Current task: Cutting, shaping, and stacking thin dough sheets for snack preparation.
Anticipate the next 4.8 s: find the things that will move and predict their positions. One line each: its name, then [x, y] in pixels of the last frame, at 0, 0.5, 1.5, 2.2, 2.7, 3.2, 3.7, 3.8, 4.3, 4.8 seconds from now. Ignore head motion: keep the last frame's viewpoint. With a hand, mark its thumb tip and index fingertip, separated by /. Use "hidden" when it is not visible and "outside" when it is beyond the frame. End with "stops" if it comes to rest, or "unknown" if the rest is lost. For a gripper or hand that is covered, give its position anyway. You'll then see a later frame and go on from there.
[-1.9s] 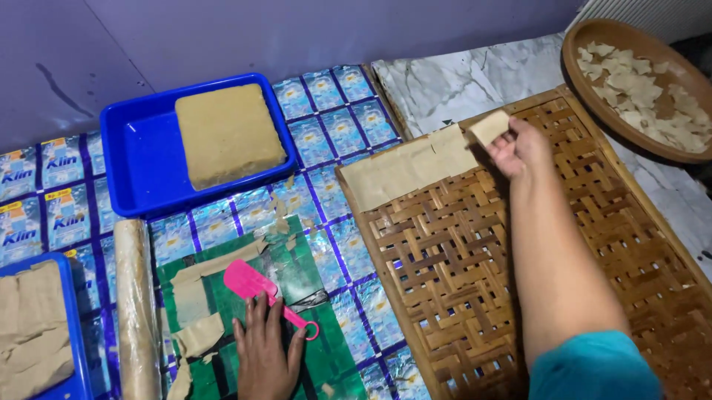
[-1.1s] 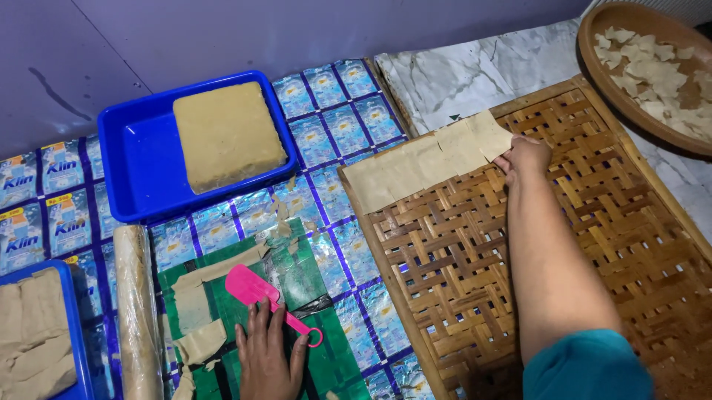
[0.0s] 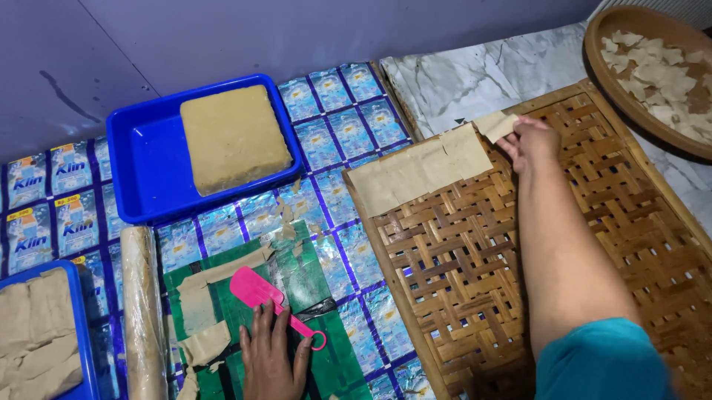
pink plastic spatula: [271, 301] [271, 301] [271, 301] [269, 300] [255, 339] [239, 343] [250, 278] [263, 274] [303, 252] [315, 258]
small rectangular dough sheet: [496, 126] [496, 135] [488, 138] [494, 147] stops
lump of dough scraps: [206, 343] [206, 343] [206, 343] [206, 343] [207, 347] [198, 312] [217, 272] [225, 271] [243, 268] [243, 268]
long thin dough strip: [226, 269] [226, 269] [226, 269] [226, 269] [226, 269] [226, 269] [252, 259] [259, 256] [261, 262] [261, 262]
left hand: [311, 341]/[285, 311] [310, 340]/[284, 311] [302, 339]/[278, 309] [196, 375]/[191, 355] [208, 392]/[189, 376] [200, 395]/[189, 376] [195, 395]/[187, 379] [194, 397]/[187, 381] outside/[186, 382] outside
right hand: [522, 125]/[518, 119] [521, 145]/[519, 138] [504, 172]/[502, 160] [294, 316]/[296, 307] [273, 360]/[258, 341] [258, 362]/[248, 345] [259, 300]/[257, 285] [271, 296]/[270, 284] [308, 279]/[305, 254] [327, 283]/[319, 267]

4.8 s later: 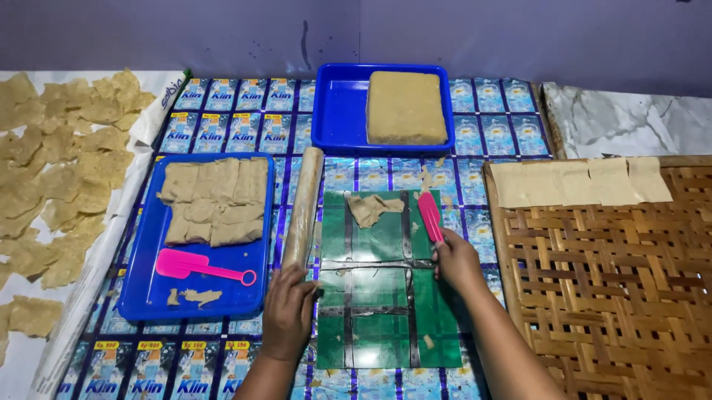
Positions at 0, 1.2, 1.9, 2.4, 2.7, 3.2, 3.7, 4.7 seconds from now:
pink plastic spatula: [432, 222] [383, 200] [393, 188] [393, 188] [394, 208] [384, 204] [372, 219] hidden
plastic-wrapped rolling pin: [303, 217] [303, 217] [303, 217] [303, 217] [303, 217] [303, 217] [303, 217] [361, 202]
lump of dough scraps: [370, 208] [370, 202] [373, 204] [375, 203] [378, 209] [373, 204] [374, 195] [361, 174]
left hand: [315, 291]/[313, 285] [380, 215]/[363, 199] [374, 222]/[353, 187] [370, 222]/[361, 199] [360, 227]/[363, 215] [363, 215]/[371, 208] [361, 231]/[370, 213] [334, 234]/[342, 194]
right hand: [440, 244]/[435, 230] [381, 218]/[381, 209] [398, 208]/[399, 201] [398, 207]/[397, 198] [409, 223]/[403, 217] [404, 216]/[399, 208] [397, 230]/[386, 218] [420, 180]/[421, 165]

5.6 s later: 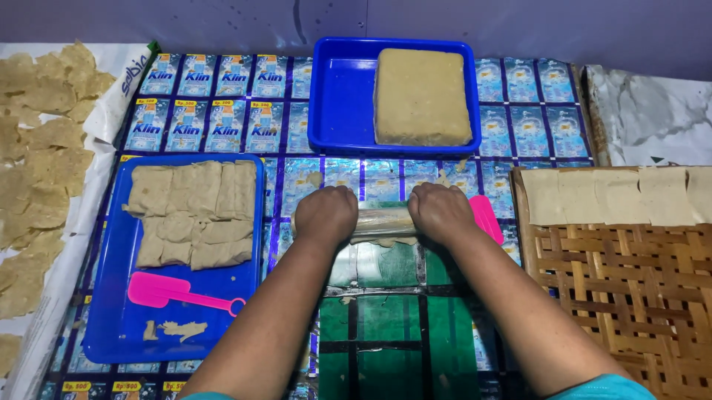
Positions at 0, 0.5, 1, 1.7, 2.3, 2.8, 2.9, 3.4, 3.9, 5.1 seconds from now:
plastic-wrapped rolling pin: [384, 221] [386, 227] [382, 230] [379, 242] [380, 272] [377, 236] [377, 231] [376, 239] [373, 247] [368, 246]
left hand: [350, 190]/[344, 205] [359, 200]/[343, 206] [344, 190]/[339, 169] [349, 220]/[343, 196] [355, 269]/[342, 236] [347, 205]/[339, 179] [343, 193]/[335, 167] [343, 221]/[325, 190] [326, 207]/[321, 179] [332, 201]/[321, 176]
right hand: [412, 195]/[417, 202] [412, 203]/[422, 207] [403, 186]/[406, 155] [405, 222]/[408, 192] [401, 270]/[420, 233] [404, 206]/[405, 175] [405, 193]/[408, 161] [403, 219]/[401, 187] [407, 217]/[401, 181] [401, 213]/[401, 178]

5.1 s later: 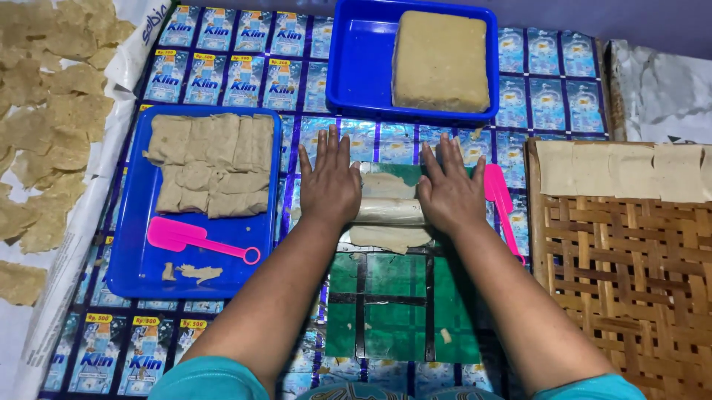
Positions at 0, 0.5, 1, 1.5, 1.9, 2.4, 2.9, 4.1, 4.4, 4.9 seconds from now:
pink plastic spatula: [502, 206] [502, 206] [502, 206] [502, 206] [502, 206] [502, 206] [492, 193] [436, 256] [437, 243] [438, 215]
plastic-wrapped rolling pin: [388, 211] [387, 233] [388, 198] [391, 194] [391, 201] [387, 236] [359, 205] [342, 200] [344, 197] [345, 193]
left hand: [356, 163]/[345, 138] [358, 226]/[352, 197] [352, 163]/[346, 135] [353, 156]/[346, 126] [354, 172]/[347, 139] [353, 244]/[346, 211] [342, 254]/[317, 230] [344, 256]/[343, 231] stops
right hand: [422, 180]/[425, 146] [424, 211]/[425, 182] [430, 158]/[432, 128] [429, 153]/[434, 122] [427, 167]/[431, 135] [420, 244]/[436, 208] [493, 225]/[501, 204] [434, 276]/[439, 275] [434, 260]/[441, 259] [436, 232]/[445, 228]

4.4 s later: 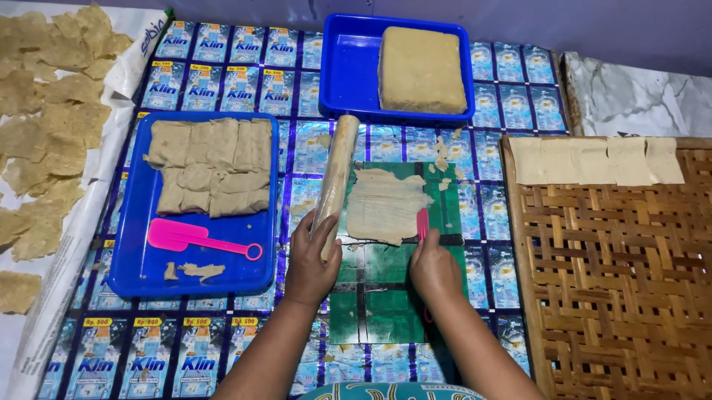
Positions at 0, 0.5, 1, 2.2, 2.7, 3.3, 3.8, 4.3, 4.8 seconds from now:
pink plastic spatula: [423, 228] [423, 202] [450, 174] [437, 178] [406, 180] [395, 209] [376, 241] [374, 229] [375, 200]
right hand: [421, 244]/[427, 244] [421, 218]/[429, 216] [451, 190]/[458, 191] [446, 184]/[446, 184] [413, 186]/[414, 185] [398, 226]/[407, 226] [375, 262]/[383, 257] [373, 249]/[381, 244] [372, 217]/[382, 211]

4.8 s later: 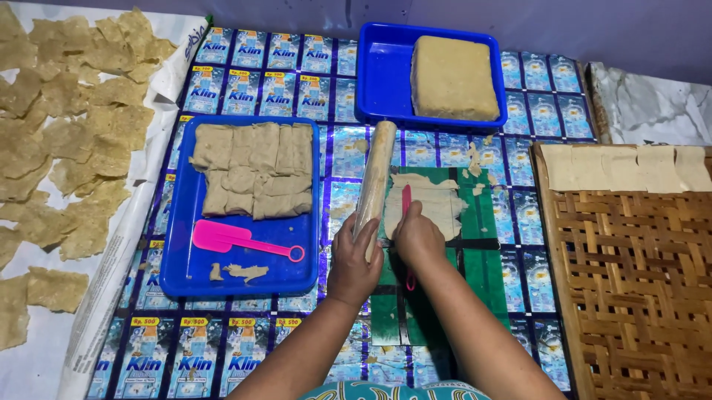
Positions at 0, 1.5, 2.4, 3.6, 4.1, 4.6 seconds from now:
pink plastic spatula: [407, 204] [463, 215] [480, 230] [465, 215] [466, 250] [464, 249]
right hand: [405, 221]/[413, 216] [476, 219]/[476, 220] [499, 249]/[484, 234] [466, 233]/[473, 241] [466, 262]/[465, 271] [465, 265]/[463, 275]

